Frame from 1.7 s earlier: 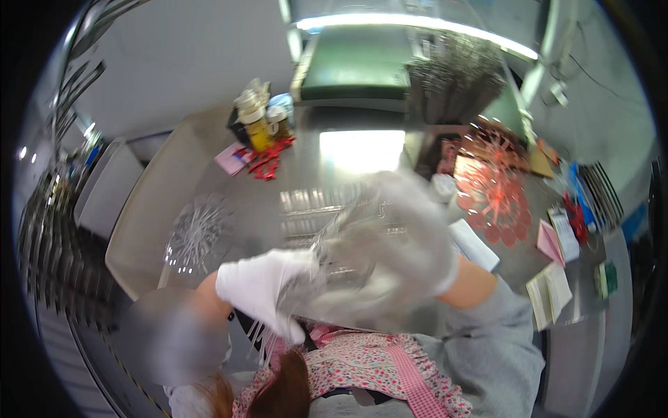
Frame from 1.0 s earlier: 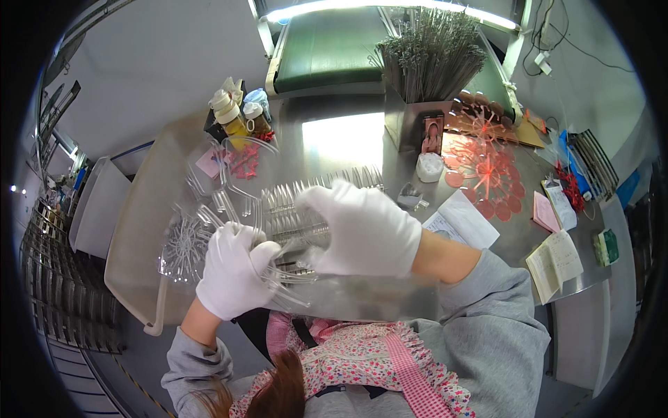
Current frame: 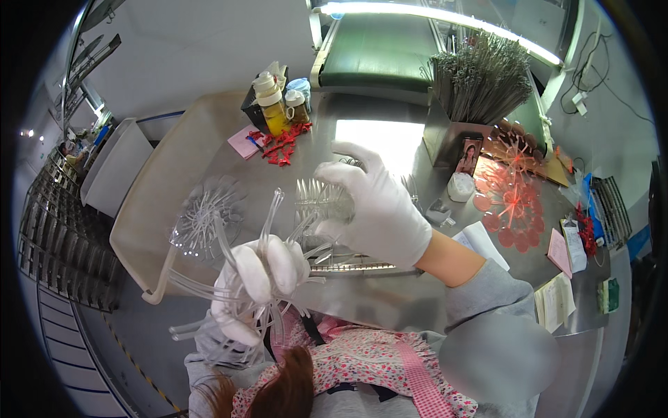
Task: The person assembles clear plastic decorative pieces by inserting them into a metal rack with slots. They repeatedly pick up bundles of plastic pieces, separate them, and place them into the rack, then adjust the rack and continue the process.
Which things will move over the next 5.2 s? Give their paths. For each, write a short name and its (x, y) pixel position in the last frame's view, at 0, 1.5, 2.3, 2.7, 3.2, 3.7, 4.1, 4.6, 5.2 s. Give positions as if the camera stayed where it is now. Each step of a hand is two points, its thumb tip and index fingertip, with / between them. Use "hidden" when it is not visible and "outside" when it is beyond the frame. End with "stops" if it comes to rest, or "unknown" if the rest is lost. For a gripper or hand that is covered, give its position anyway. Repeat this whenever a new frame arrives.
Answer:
stack of clear lenses: (339, 193) (321, 281) (444, 198) (447, 181) (315, 271) (384, 265) hidden hidden hidden
stack of clear lenses: hidden (458, 263) (458, 263) (458, 263) (458, 263) (458, 263) (458, 263) (448, 257) (392, 268)
left hand: (265, 352)/(269, 312) (314, 309)/(302, 230) (347, 286)/(327, 238) (310, 296)/(297, 263) (304, 282)/(297, 260) (323, 305)/(313, 256) (339, 300)/(343, 257) (348, 293)/(338, 251) (392, 325)/(405, 270)
right hand: (324, 222)/(325, 177) (322, 284)/(307, 245) (421, 227)/(426, 194) (432, 196)/(444, 171) (317, 285)/(307, 277) (378, 273)/(370, 264) (425, 272)/(422, 251) (436, 272)/(445, 257) (385, 299)/(375, 276)

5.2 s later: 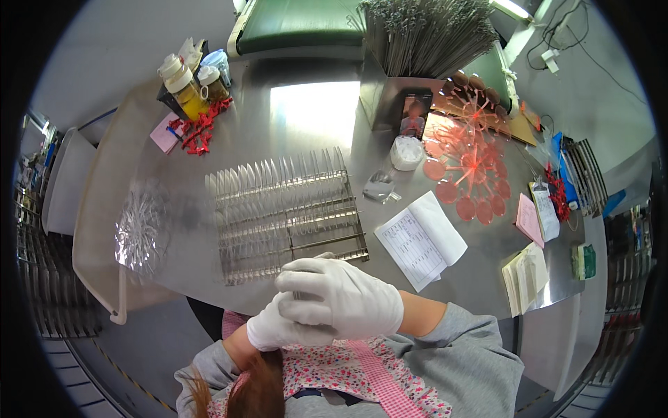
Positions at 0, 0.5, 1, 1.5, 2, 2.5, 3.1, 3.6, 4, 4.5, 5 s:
slotted metal rack: (287, 216) (287, 216) (287, 216) (287, 216) (287, 216) (287, 216) (287, 216) (287, 216) (271, 218) (284, 201) (292, 208)
stack of clear lenses: (308, 287) (341, 303) (422, 136) (317, 265) (388, 247) hidden hidden hidden hidden hidden hidden
thin metal wire pin: hidden hidden hidden hidden hidden hidden (436, 29) (270, 182) (197, 282) (235, 264) (221, 275)
left hand: (328, 338)/(333, 277) (338, 294)/(338, 268) (293, 297)/(286, 256) (275, 290)/(255, 244) (293, 296)/(274, 238) (326, 296)/(317, 242) (346, 257)/(323, 211) (201, 290)/(175, 273) (175, 274)/(180, 272) (210, 257)/(216, 257) (203, 263)/(212, 265)
right hand: (308, 321)/(287, 301) (337, 324)/(312, 272) (394, 152)/(418, 123) (314, 279)/(307, 274) (382, 261)/(375, 251) (355, 289)/(342, 254) (435, 37)/(443, 33) (262, 285)/(247, 277) (227, 292)/(203, 243) (248, 277)/(226, 258) (276, 273)/(246, 254)

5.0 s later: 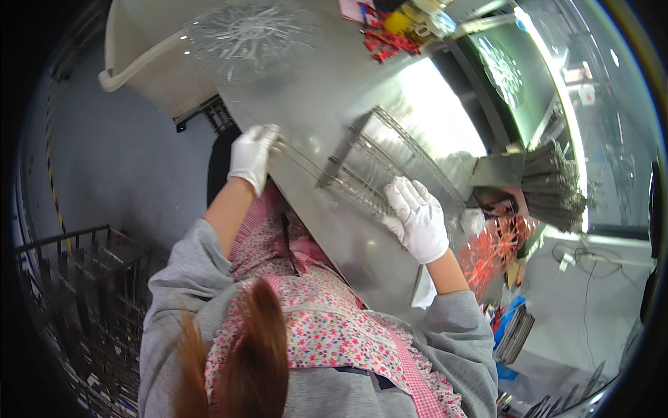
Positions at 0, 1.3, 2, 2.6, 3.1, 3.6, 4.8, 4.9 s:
slotted metal rack: (391, 172) (352, 162) (352, 144) (347, 147) (337, 157) (350, 145) (389, 174) (388, 193)
stack of pink lens wheels: (485, 256) (465, 261) (469, 282) (507, 413) hidden hidden hidden hidden
pink lens wheel: (513, 236) (513, 236) (513, 236) (513, 236) (520, 221) (529, 297) hidden hidden
left hand: (300, 133)/(300, 142) (285, 169)/(279, 150) (298, 160)/(286, 129) (282, 157)/(274, 131) (283, 171)/(264, 144) (313, 159)/(305, 131) (352, 199)/(324, 183) (343, 213)/(324, 207)
right hand: (375, 216)/(381, 183) (480, 258)/(479, 263) (463, 301)/(460, 304) outside (491, 227)/(491, 227) (503, 314)/(496, 318) (381, 202)/(380, 185) (349, 202)/(354, 184)

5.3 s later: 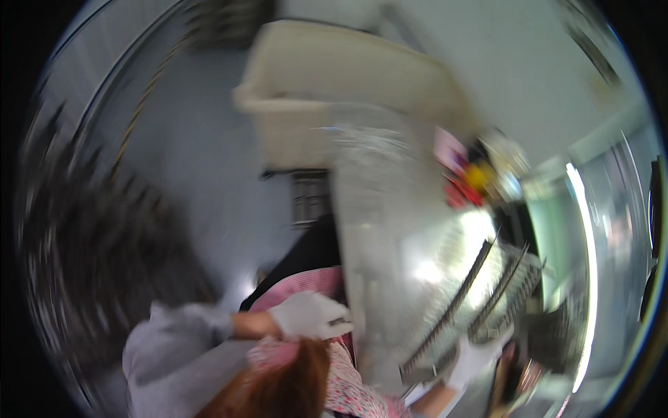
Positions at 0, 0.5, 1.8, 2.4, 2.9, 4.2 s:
slotted metal rack: (475, 308) (231, 216) hidden hidden hidden hidden
slotted metal rack: hidden hidden (159, 284) (180, 254) (284, 176) (372, 294)
left hand: (348, 331)/(342, 322) (258, 252)/(266, 213) (170, 267)/(163, 266) (194, 235)/(178, 230) (239, 200)/(255, 154) (429, 258)/(438, 173)
right hand: (464, 332)/(510, 322) (306, 264)/(269, 208) (380, 220)/(354, 194) (364, 311)/(372, 288) (402, 315)/(409, 310) (449, 224)/(435, 219)

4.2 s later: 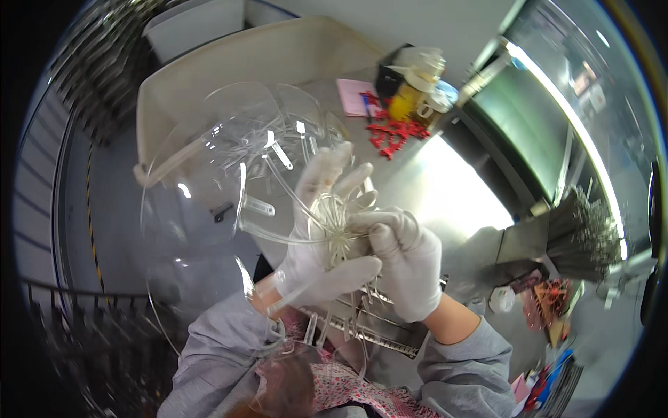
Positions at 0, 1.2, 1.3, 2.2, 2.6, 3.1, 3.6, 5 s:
clear lens wheel: (334, 225) (208, 181) (204, 183) (433, 241) (366, 284) (405, 272) (392, 283) (371, 288)
left hand: (367, 268)/(326, 155) (169, 232)/(164, 210) (200, 223)/(193, 178) (426, 295)/(435, 164) (418, 333)/(468, 292) (406, 297)/(445, 280) (410, 312)/(443, 288) (425, 315)/(425, 264)
right hand: (366, 220)/(352, 216) (283, 121)/(279, 124) (270, 159)/(267, 155) (420, 338)/(431, 301) (381, 337)/(349, 306) (349, 320)/(362, 292) (337, 303)/(348, 279) (375, 289)/(389, 271)

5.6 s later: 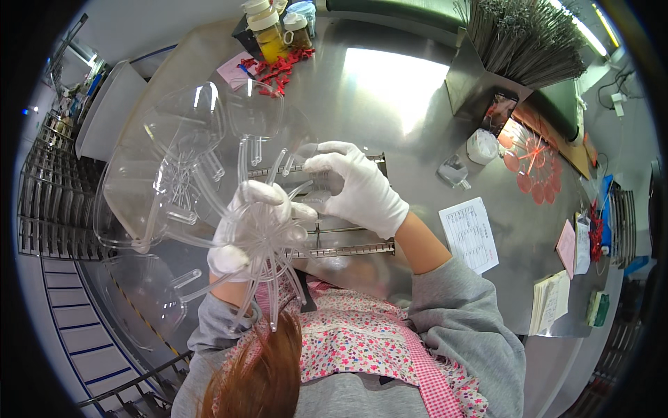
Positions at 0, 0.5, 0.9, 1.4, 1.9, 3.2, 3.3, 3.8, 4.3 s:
clear lens wheel: (261, 232) (268, 234) (257, 231) (250, 228) (268, 229) (255, 224) (280, 216) (227, 263) (219, 243)
stack of clear lenses: (324, 183) (354, 208) (413, 198) (418, 209) stops
stack of clear lenses: hidden hidden hidden (327, 176) (297, 212) (288, 219) (287, 215) (298, 194) (319, 217)
left hand: (240, 261)/(273, 192) (245, 231)/(273, 193) (219, 240)/(258, 209) (225, 231)/(244, 174) (298, 235)/(264, 193) (306, 270)/(248, 170) (319, 268)/(257, 169) (237, 324)/(223, 199) (237, 299)/(213, 177)
right hand: (314, 198)/(310, 169) (343, 198)/(346, 178) (392, 203)/(408, 173) (301, 199)/(326, 151) (289, 230)/(300, 202) (277, 230)/(292, 185) (280, 227)/(293, 181) (279, 224)/(296, 173) (287, 199)/(292, 184)

